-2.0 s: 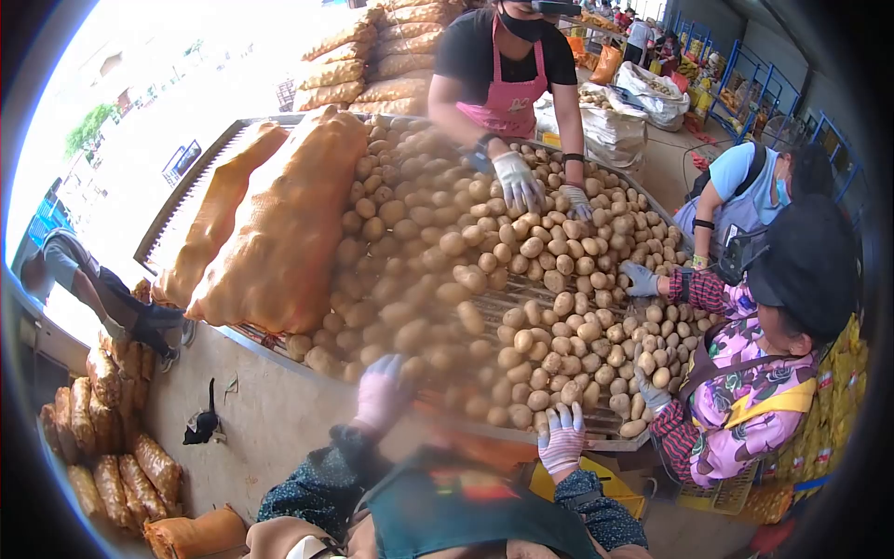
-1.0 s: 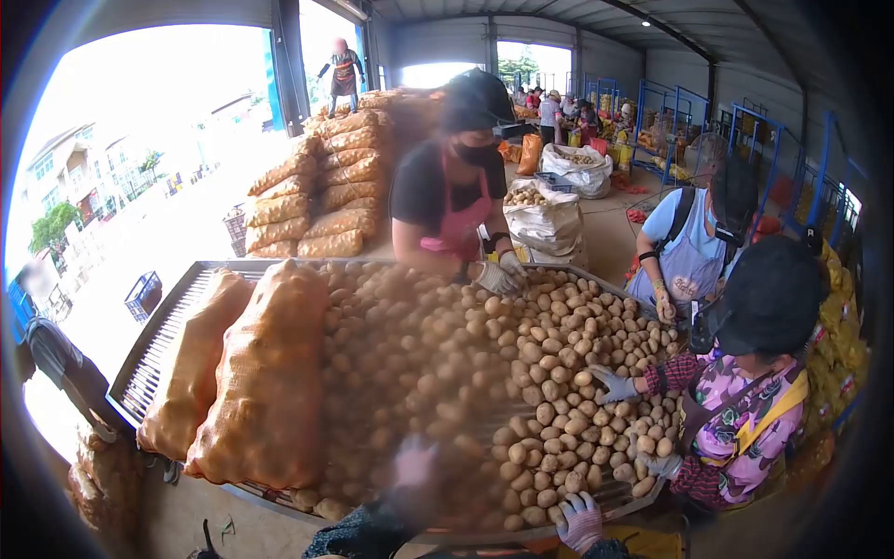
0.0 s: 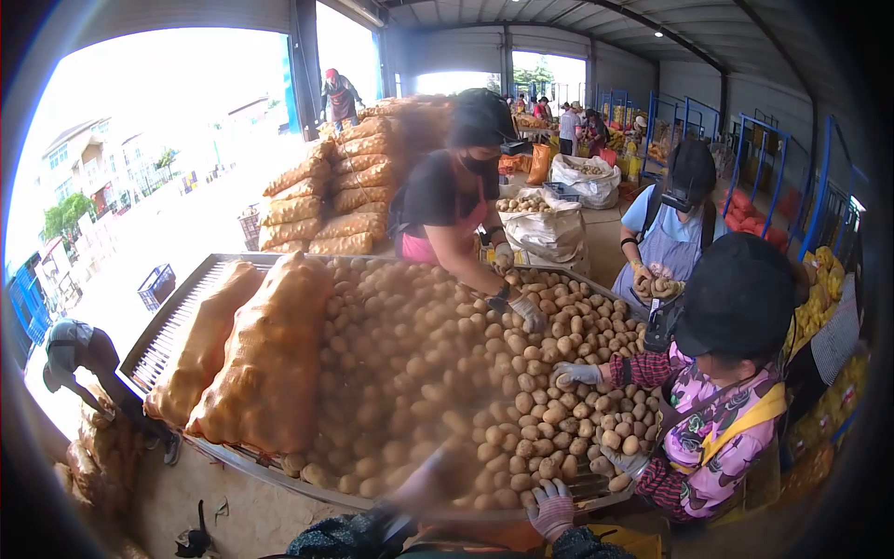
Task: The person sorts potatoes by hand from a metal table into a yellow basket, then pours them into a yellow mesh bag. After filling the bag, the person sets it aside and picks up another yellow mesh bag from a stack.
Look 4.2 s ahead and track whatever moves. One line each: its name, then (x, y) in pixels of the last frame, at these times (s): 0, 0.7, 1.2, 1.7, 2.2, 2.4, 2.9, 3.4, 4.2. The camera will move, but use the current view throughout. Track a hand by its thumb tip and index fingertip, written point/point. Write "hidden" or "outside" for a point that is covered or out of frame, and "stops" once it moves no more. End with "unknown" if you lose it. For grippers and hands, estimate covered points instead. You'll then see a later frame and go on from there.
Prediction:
left hand: (462, 482)/(463, 475) (465, 476)/(467, 471) (456, 475)/(470, 462) (439, 454)/(454, 446) (451, 454)/(466, 444) (445, 440)/(465, 437) (458, 477)/(472, 455) (452, 473)/(459, 462) (455, 476)/(459, 469)

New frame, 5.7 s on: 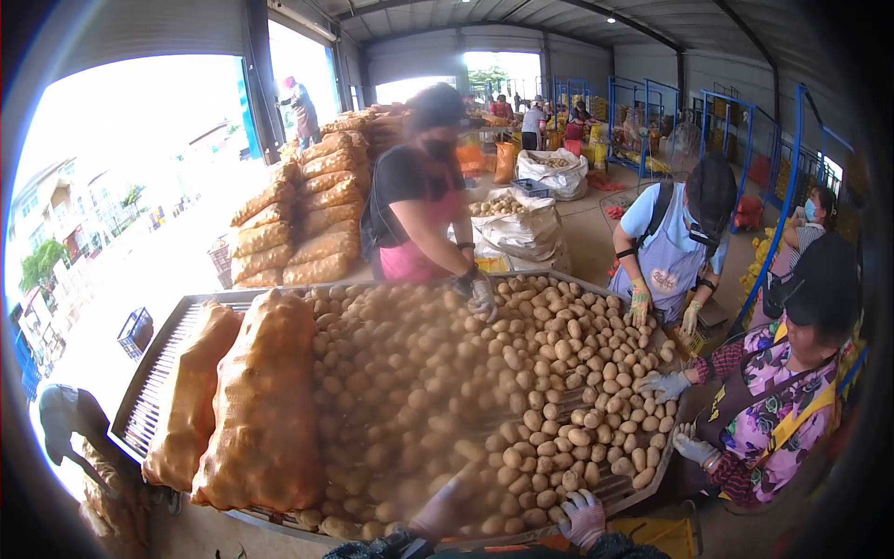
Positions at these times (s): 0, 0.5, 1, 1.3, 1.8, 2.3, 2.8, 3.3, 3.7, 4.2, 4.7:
left hand: (478, 501)/(488, 494) (480, 499)/(491, 490) (481, 504)/(488, 494) (485, 508)/(487, 495) (481, 515)/(497, 493) (468, 518)/(490, 492) (469, 499)/(480, 482) (459, 491)/(459, 477) (462, 496)/(471, 480) (479, 518)/(493, 501) (501, 526)/(501, 504)
right hand: (559, 517)/(565, 507) (559, 517)/(565, 508) (560, 519)/(565, 508) (560, 517)/(565, 506) (560, 517)/(566, 505) (558, 517)/(564, 504) (555, 514)/(563, 505) (551, 508)/(563, 503) (556, 509)/(566, 506) (561, 510)/(569, 505) (513, 511)/(514, 485)

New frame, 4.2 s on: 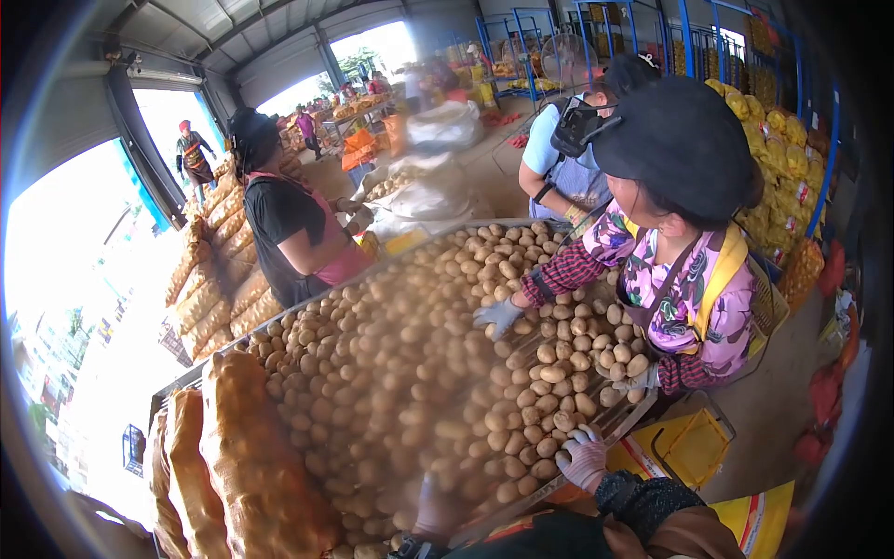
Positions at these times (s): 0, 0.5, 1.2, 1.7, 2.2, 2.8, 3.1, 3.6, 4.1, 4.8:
handful of potatoes: hidden hidden (523, 471) (530, 482) (529, 466) (565, 450) (567, 450) (630, 461) (677, 457) hidden
left hand: (481, 493)/(485, 474) (504, 495)/(493, 475) (499, 470)/(505, 460) (509, 473)/(513, 466) (481, 493)/(472, 476) (466, 512)/(448, 497) (452, 509)/(433, 490) (451, 510)/(434, 489) (447, 508)/(428, 489) (460, 517)/(442, 497)
right hand: (561, 455)/(566, 447) (504, 479)/(496, 453) (529, 465)/(512, 454) (516, 467)/(504, 471) (531, 452)/(518, 452) (569, 438)/(557, 437) (570, 439)/(557, 433) (634, 459)/(620, 454) (689, 444)/(685, 444) (588, 438)/(591, 422)

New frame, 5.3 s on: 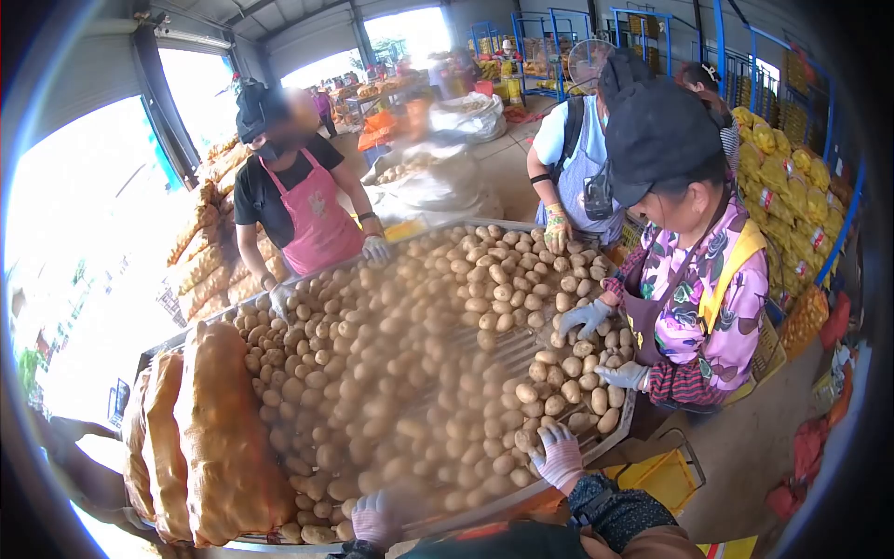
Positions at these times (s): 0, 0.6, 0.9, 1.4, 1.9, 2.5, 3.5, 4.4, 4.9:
left hand: (399, 511)/(390, 496) (404, 512)/(387, 490) (412, 518)/(392, 496) (415, 521)/(397, 497) (417, 519)/(401, 497) (419, 523)/(402, 498) (401, 506)/(386, 489) stops
right hand: (530, 449)/(542, 430) (537, 446)/(548, 427) (549, 448)/(560, 427) (554, 445)/(564, 427) (557, 444)/(568, 428) (558, 446)/(568, 431) (540, 439)/(552, 424) (524, 446)/(533, 433) (526, 444)/(535, 433)

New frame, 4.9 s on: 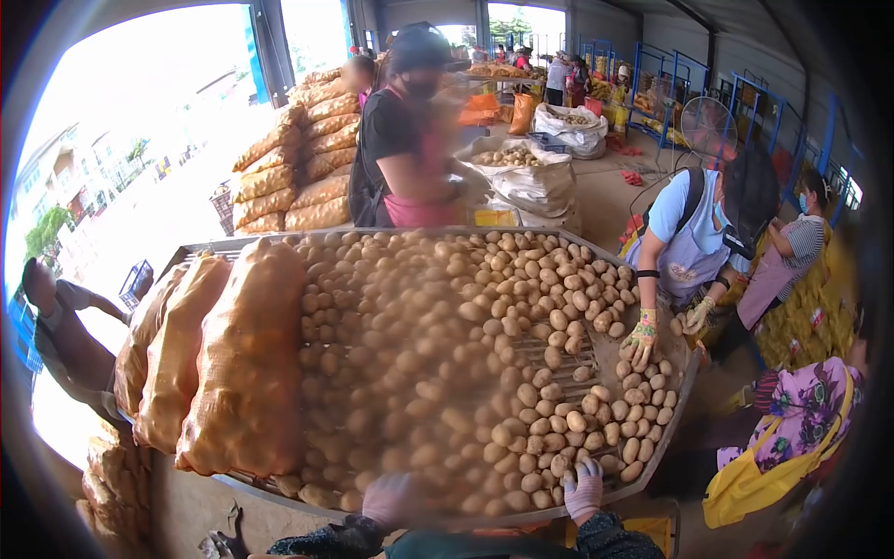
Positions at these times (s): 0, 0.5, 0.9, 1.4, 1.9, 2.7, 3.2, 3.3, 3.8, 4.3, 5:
left hand: (423, 502)/(413, 478) (416, 479)/(412, 450) (415, 418)/(410, 399) (428, 414)/(423, 399) (407, 432)/(403, 419) (408, 463)/(416, 463) (411, 466)/(415, 463) (414, 470)/(416, 463) (412, 469)/(418, 463) (414, 468)/(419, 462) (391, 455)/(410, 457)

